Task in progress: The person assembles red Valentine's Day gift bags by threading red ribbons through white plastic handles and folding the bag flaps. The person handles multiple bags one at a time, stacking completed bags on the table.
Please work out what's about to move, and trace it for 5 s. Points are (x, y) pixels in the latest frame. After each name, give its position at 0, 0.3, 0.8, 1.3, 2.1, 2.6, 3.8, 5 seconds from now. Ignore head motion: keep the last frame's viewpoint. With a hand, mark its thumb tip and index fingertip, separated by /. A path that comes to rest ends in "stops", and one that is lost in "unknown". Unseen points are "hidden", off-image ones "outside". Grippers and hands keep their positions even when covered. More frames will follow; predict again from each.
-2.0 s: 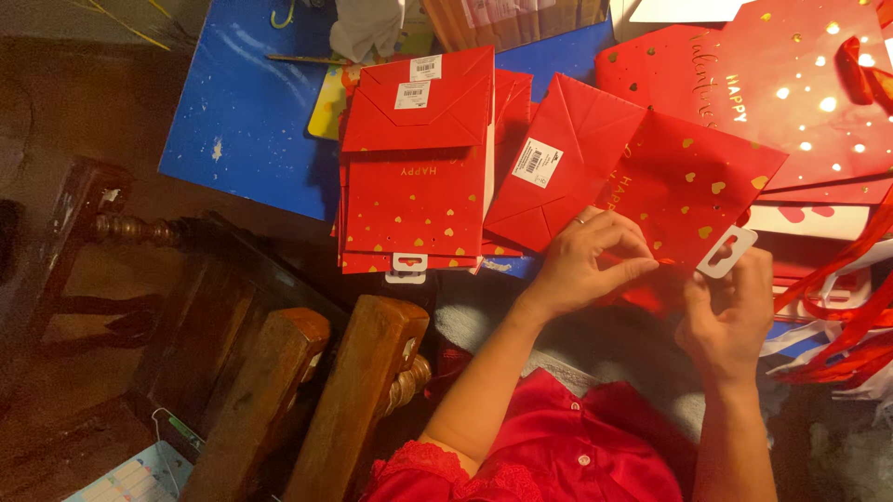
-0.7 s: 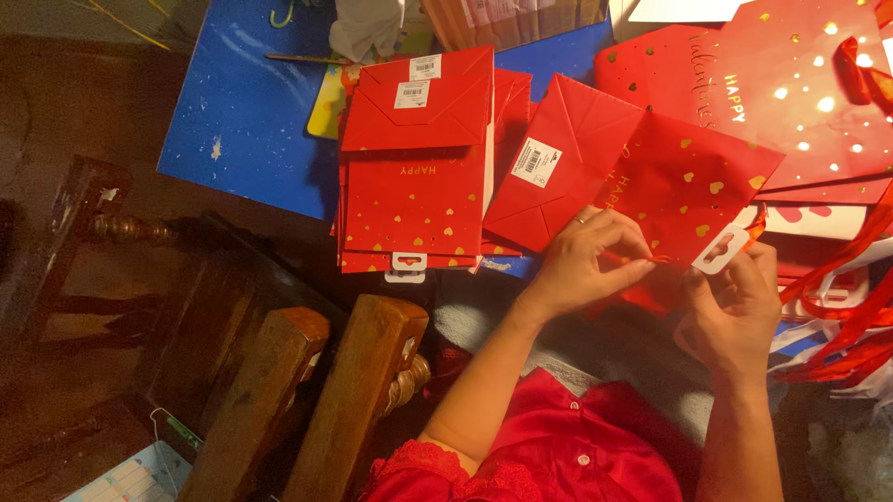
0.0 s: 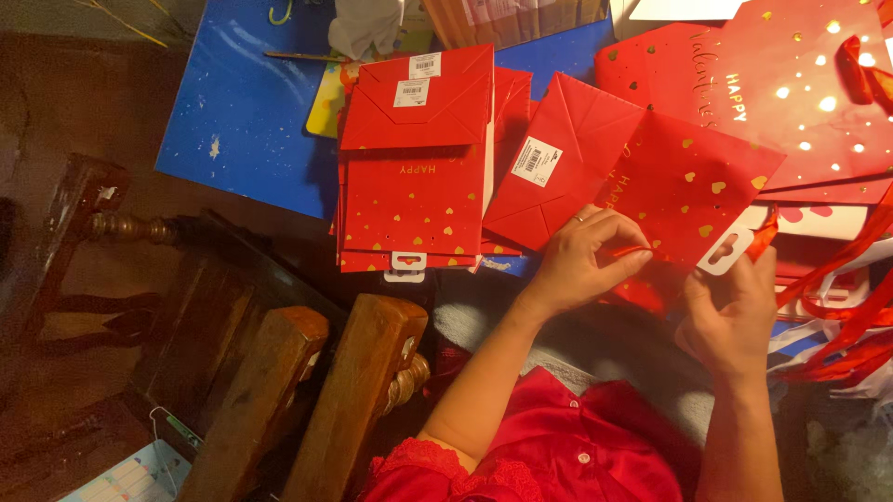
red satin ribbon: (759, 243) (758, 242) (780, 238) (755, 242) (746, 269) (756, 275) (717, 293) (707, 301)
right hand: (693, 271)/(704, 246) (689, 266)/(696, 249) (725, 259)/(733, 257) (686, 276)/(697, 248) (691, 269)/(704, 252) (704, 264)/(716, 255) (695, 268)/(704, 248) (691, 276)/(702, 250)

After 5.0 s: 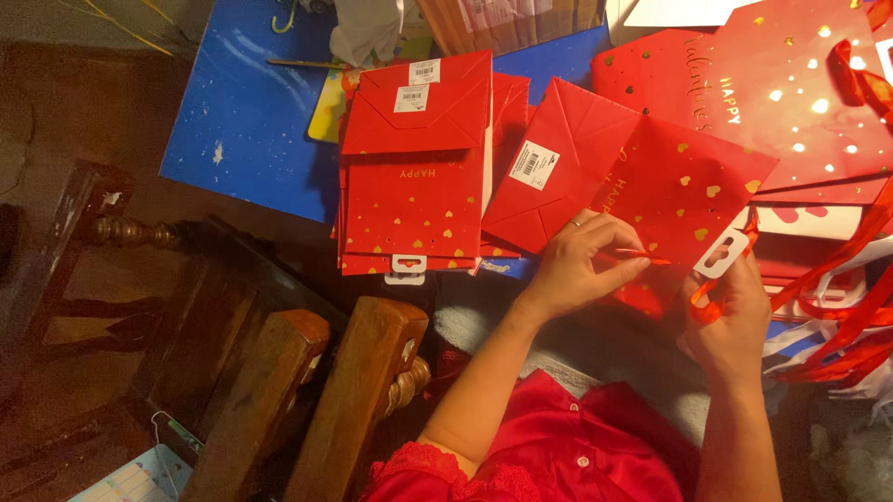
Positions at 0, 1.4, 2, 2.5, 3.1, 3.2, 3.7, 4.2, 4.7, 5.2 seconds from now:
red satin ribbon: (706, 303) (706, 306) (722, 305) (736, 291) (745, 300) (729, 298) (707, 295) (702, 297) (696, 296) (692, 294)
left hand: (643, 262)/(634, 250) (644, 263)/(635, 251) (646, 263)/(638, 255) (669, 273)/(649, 250) (661, 264)/(652, 255) (658, 260)/(648, 251) (659, 262)/(649, 256) (659, 263)/(650, 256) (659, 253)/(652, 236) (655, 260)/(661, 245)
right hand: (691, 278)/(701, 252) (690, 278)/(702, 255) (707, 268)/(713, 269) (730, 256)/(735, 261) (714, 263)/(727, 251) (703, 266)/(710, 250) (688, 267)/(691, 249) (675, 277)/(680, 251) (668, 286)/(677, 258) (670, 279)/(681, 253)

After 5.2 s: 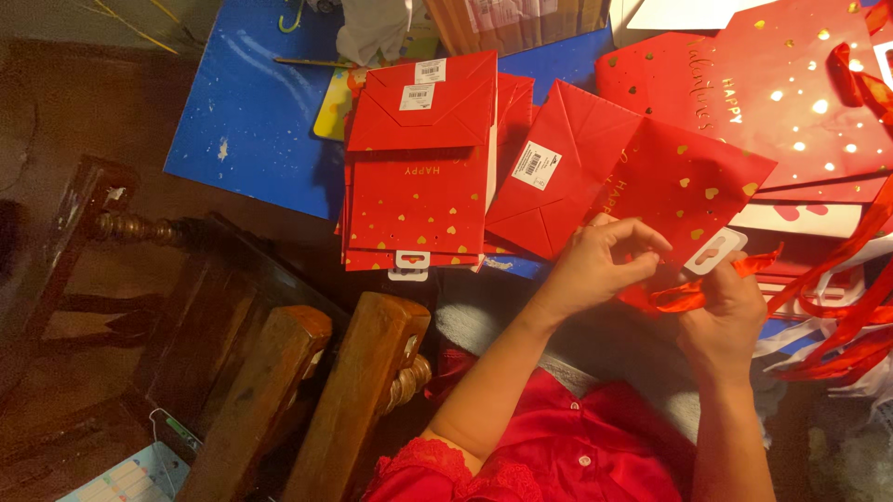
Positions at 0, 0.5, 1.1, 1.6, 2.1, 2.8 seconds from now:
left hand: (655, 261)/(661, 246) (671, 251)/(657, 238) (670, 260)/(655, 251) (668, 258)/(654, 252) (674, 261)/(652, 257) (651, 239)/(653, 235)

